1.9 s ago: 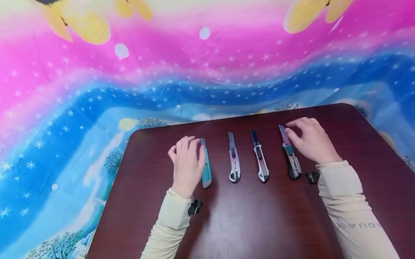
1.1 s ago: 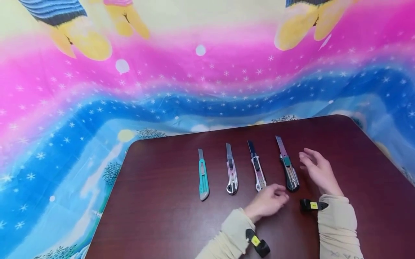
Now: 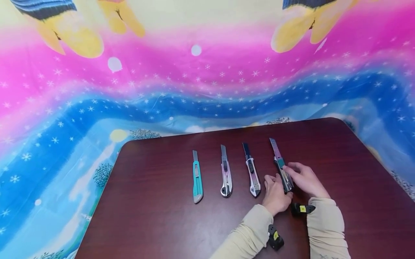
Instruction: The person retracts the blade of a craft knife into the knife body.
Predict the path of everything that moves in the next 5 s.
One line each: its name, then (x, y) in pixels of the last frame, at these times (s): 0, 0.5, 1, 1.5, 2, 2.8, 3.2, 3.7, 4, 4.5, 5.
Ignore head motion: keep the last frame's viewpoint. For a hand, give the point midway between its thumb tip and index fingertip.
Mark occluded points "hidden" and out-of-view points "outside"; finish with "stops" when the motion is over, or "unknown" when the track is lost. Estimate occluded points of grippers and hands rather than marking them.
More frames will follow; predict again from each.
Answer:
black and green craft knife: (283, 174) (285, 174) (286, 168) (277, 165) (252, 179) (241, 200) (240, 199) stops
left hand: (287, 182) (289, 183) (289, 178) (282, 177) (261, 195) (248, 215) (246, 212) (246, 210) stops
right hand: (290, 165) (289, 165) (294, 161) (283, 157) (252, 165) (238, 185) stops

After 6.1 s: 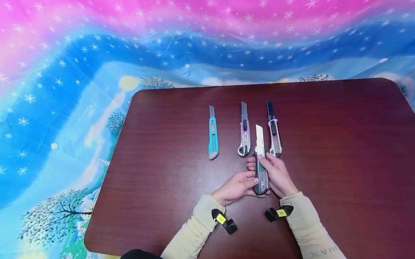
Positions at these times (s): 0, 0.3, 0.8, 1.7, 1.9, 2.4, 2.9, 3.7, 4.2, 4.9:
black and green craft knife: (261, 168) (261, 166) (260, 165) (261, 164) (261, 164) (261, 163) (261, 163) (260, 161) stops
left hand: (266, 179) (265, 177) (265, 176) (265, 175) (265, 174) (264, 173) stops

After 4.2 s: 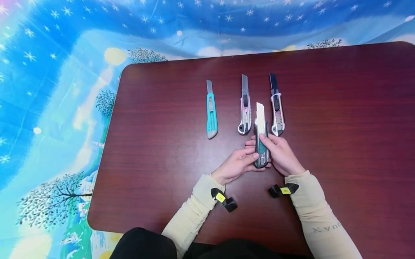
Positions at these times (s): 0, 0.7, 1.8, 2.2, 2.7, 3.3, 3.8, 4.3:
black and green craft knife: (261, 140) (261, 141) (260, 139) (260, 138) (260, 138) (260, 139) (262, 139) (269, 124)
left hand: (265, 152) (266, 152) (263, 151) (263, 151) (263, 151) (264, 151) (265, 152) (272, 138)
right hand: (257, 138) (257, 140) (255, 141) (255, 141) (255, 142) (255, 143) (256, 142) (269, 131)

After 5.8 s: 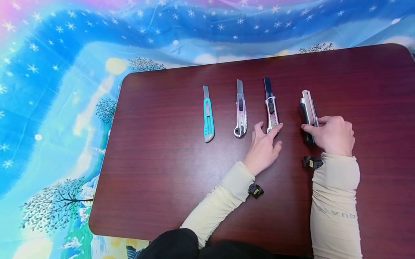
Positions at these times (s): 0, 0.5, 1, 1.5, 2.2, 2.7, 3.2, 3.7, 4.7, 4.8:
black and green craft knife: (309, 118) (308, 119) (308, 117) (309, 115) (310, 109) stops
left hand: (284, 133) (285, 131) (284, 129) (285, 127) (285, 128) (273, 125) (277, 128) (277, 128) (281, 138) (281, 139)
right hand: (312, 121) (311, 121) (313, 123) (314, 128) (319, 115) (289, 115) (281, 117) (283, 115) (280, 118) (279, 118)

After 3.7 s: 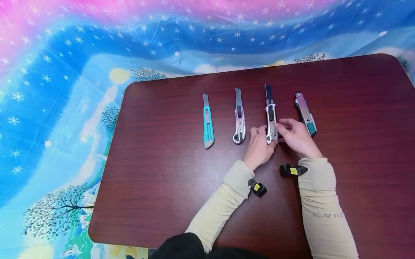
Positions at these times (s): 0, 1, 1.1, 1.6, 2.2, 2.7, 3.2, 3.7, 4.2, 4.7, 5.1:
silver craft knife with black blade: (271, 122) (271, 127) (270, 128) (271, 133) (273, 137) (275, 138) (275, 137) (274, 136) (273, 134) stops
left hand: (274, 133) (278, 143) (278, 144) (279, 150) (279, 150) (279, 151) (279, 149) (278, 146) (277, 147) stops
right hand: (280, 121) (276, 124) (275, 124) (272, 126) (272, 126) (273, 127) (271, 127) (271, 126) (269, 126) stops

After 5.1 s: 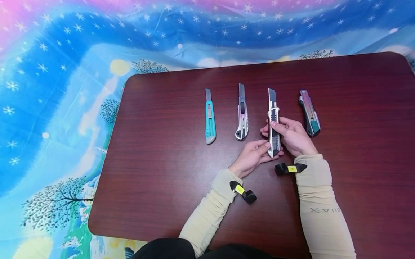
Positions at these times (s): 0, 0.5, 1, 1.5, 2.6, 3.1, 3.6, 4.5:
right hand: (272, 122) (271, 123) (270, 124) (270, 124) (269, 128) (268, 129) stops

